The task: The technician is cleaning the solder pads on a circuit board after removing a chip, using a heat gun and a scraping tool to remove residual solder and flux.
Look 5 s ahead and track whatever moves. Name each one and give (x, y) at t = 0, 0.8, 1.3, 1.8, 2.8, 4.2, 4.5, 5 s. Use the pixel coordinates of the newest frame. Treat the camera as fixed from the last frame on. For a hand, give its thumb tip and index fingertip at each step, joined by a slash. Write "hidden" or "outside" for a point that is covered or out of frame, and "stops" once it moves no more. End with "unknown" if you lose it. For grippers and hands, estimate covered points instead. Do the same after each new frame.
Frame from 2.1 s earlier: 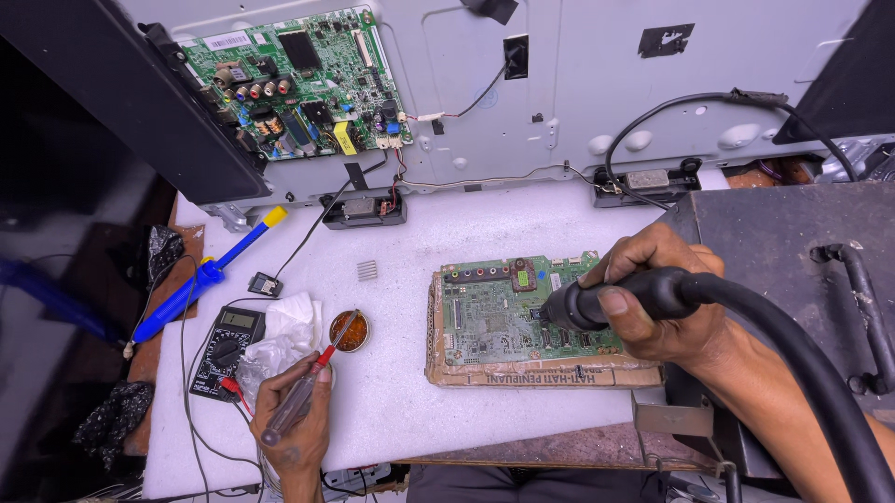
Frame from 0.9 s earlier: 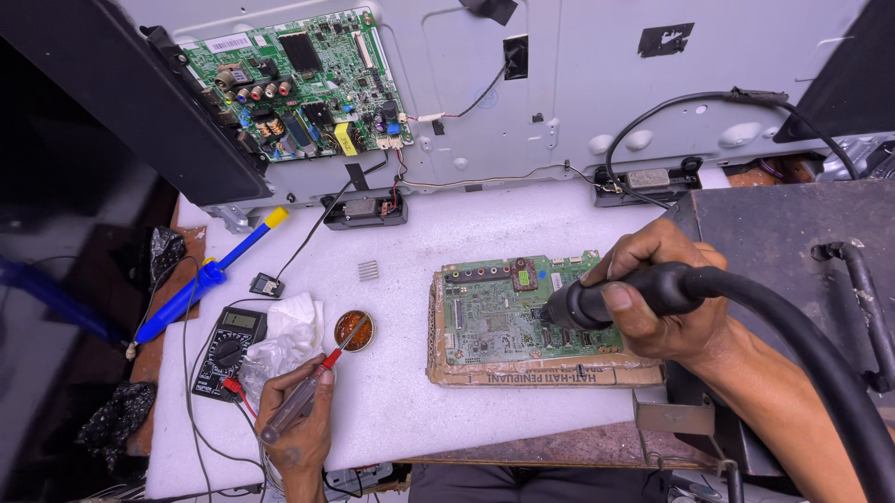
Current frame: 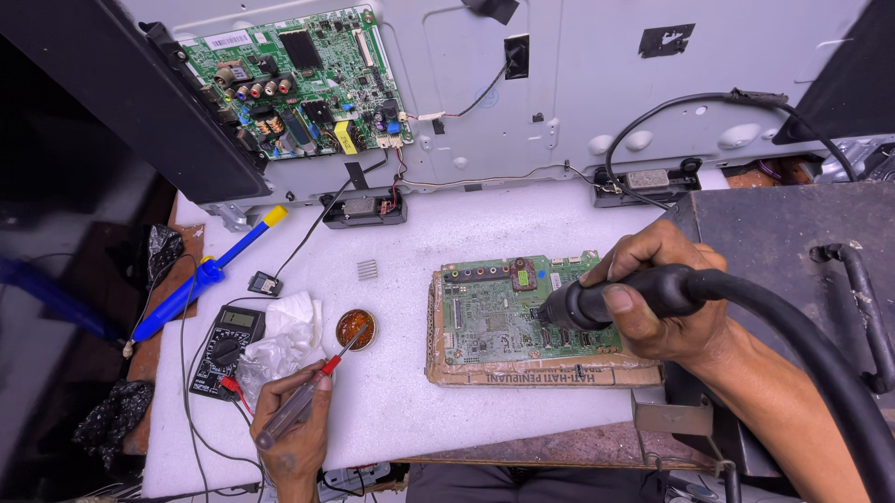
clear-handled screwdriver with red collar: (309, 386) (310, 381) (360, 375) (359, 392) (365, 382) (459, 315) stops
small round tin of amber flux: (355, 330) (368, 327) (368, 326) (369, 328) (374, 301) stops
left hand: (326, 379)/(310, 377) (318, 382)/(304, 376) (375, 375)/(361, 363) (363, 377)/(358, 375) (380, 382)/(362, 370) (466, 322)/(462, 307) (468, 320)/(464, 306) (472, 314)/(465, 302)

